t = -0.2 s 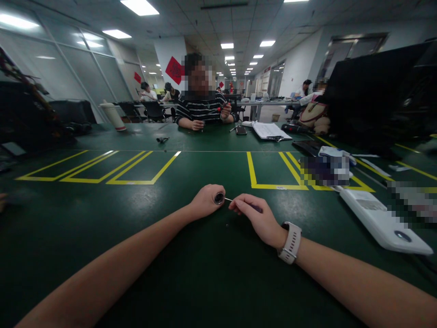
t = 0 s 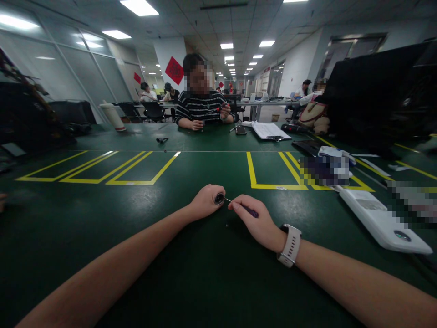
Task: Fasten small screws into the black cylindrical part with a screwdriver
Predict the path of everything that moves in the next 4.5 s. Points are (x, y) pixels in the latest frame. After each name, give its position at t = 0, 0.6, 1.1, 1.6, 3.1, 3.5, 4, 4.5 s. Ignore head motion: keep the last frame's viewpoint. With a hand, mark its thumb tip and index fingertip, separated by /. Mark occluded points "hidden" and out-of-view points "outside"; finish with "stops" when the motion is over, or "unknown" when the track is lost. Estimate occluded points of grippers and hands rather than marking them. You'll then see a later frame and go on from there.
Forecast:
right hand: (234, 204)/(227, 210) (239, 197)/(232, 204) (238, 199)/(232, 207) (235, 204)/(230, 211) (241, 195)/(234, 202) (237, 198)/(232, 207) (244, 195)/(240, 203) (243, 197)/(241, 208)

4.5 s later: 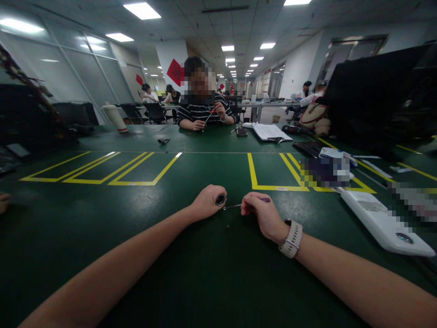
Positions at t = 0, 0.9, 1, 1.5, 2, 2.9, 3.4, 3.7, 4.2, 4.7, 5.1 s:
black cylindrical part with silver rim: (220, 200) (214, 189) (212, 188) (212, 191) (219, 223) (238, 254) (244, 261) (243, 260) (242, 252) (244, 251) (246, 254)
purple-handled screwdriver: (249, 203) (238, 206) (230, 212) (263, 323) (294, 263) outside outside outside (303, 275) (301, 284) (313, 325)
small screw: hidden hidden hidden hidden (258, 286) (252, 268) (246, 264) hidden hidden hidden hidden
small screw: hidden hidden hidden hidden (256, 290) (256, 290) (256, 290) (256, 290) (256, 290) (258, 290) (255, 277)
left hand: (225, 200)/(223, 201) (224, 188)/(216, 186) (223, 186)/(215, 185) (228, 191)/(218, 191) (229, 230)/(227, 217) (244, 266)/(246, 238) (250, 268)/(253, 248) (248, 261)/(254, 249) (249, 267)/(246, 238) (248, 254)/(247, 235) (252, 263)/(251, 239)
right hand: (244, 198)/(243, 208) (233, 208)/(229, 204) (227, 218)/(220, 214) outside (285, 243)/(288, 273) outside (281, 327)/(266, 327) outside (288, 267)/(296, 298) (279, 275)/(289, 308) (293, 319)/outside

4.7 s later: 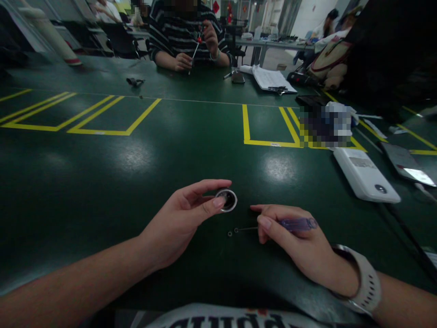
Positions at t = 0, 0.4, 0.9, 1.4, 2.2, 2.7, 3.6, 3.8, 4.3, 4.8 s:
black cylindrical part with silver rim: (225, 200) (226, 202) (230, 208) (227, 209) (218, 192) (222, 193) (224, 189) (223, 188) (225, 196) (226, 203)
purple-handled screwdriver: (279, 226) (285, 258) (280, 259) (274, 263) (274, 236) (283, 253) (278, 220) (264, 213) (290, 215) (273, 247)
small screw: (236, 231) (234, 221) hidden hidden hidden hidden hidden hidden hidden hidden
small screw: (230, 234) (230, 234) (230, 234) (230, 234) (230, 234) (228, 218) (240, 230) (227, 230) (229, 200) hidden
left hand: (228, 202)/(230, 185) (232, 210)/(233, 189) (234, 217)/(238, 194) (232, 213)/(239, 198) (225, 199)/(221, 181) (227, 199)/(226, 180) (226, 194)/(226, 178) (225, 191)/(224, 177) (227, 203)/(230, 183) (229, 207)/(232, 190)
right hand: (259, 219)/(264, 244) (266, 253)/(259, 262) (259, 251)/(252, 253) (254, 254)/(249, 258) (255, 231)/(257, 253) (266, 246)/(254, 256) (254, 210)/(258, 234) (253, 203)/(252, 221) (275, 213)/(262, 220) (256, 243)/(243, 240)

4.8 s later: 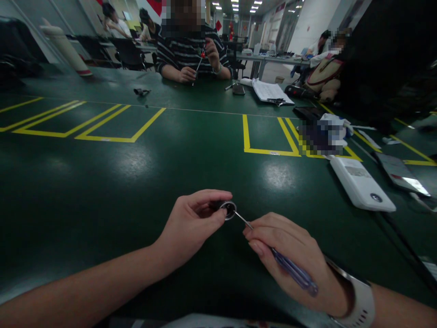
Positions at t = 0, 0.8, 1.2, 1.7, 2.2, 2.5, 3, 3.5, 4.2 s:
black cylindrical part with silver rim: (227, 210) (226, 211) (215, 185) (205, 144) (201, 147) (203, 149) (203, 150) stops
purple-handled screwdriver: (273, 252) (267, 255) (277, 245) (250, 164) (230, 154) (228, 157) (227, 154) (223, 154) (223, 156)
left hand: (231, 213)/(234, 197) (230, 212)/(233, 200) (221, 200)/(220, 175) (214, 152)/(208, 141) (216, 152)/(208, 151) stops
right hand: (256, 249)/(244, 245) (252, 252)/(241, 250) (261, 244)/(249, 242) (236, 159)/(230, 164) (220, 151)/(217, 154) (216, 154)/(211, 157) (223, 149)/(218, 152) (224, 151)/(219, 154) (224, 151)/(220, 155)

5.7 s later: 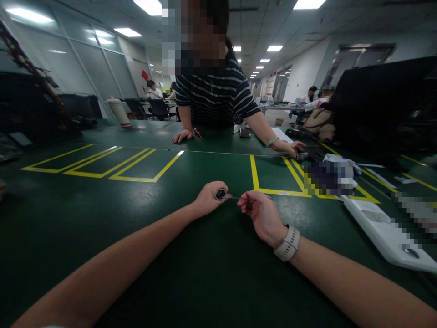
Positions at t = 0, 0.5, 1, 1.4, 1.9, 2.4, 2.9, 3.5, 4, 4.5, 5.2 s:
right hand: (247, 192)/(244, 197) (246, 189)/(244, 199) (235, 196)/(230, 201) (233, 200)/(230, 206) (241, 190)/(237, 196) (239, 194)/(236, 202) (238, 194)/(236, 201) (239, 193)/(236, 200) (244, 189)/(242, 197) (246, 190)/(247, 199) (241, 189)/(240, 201)

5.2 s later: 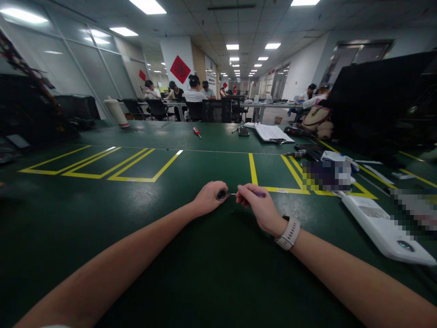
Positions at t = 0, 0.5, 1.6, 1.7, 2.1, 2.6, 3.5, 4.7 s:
purple-handled screwdriver: (247, 194) (246, 196) (245, 197) (247, 196) (247, 195) (248, 194) (252, 194) (233, 191)
right hand: (239, 188)/(238, 199) (236, 192)/(234, 201) (235, 192)/(233, 203) (238, 189)/(237, 199) (239, 189)/(236, 199) (241, 187)/(240, 196) (244, 187)/(246, 198) (228, 190)/(227, 186)

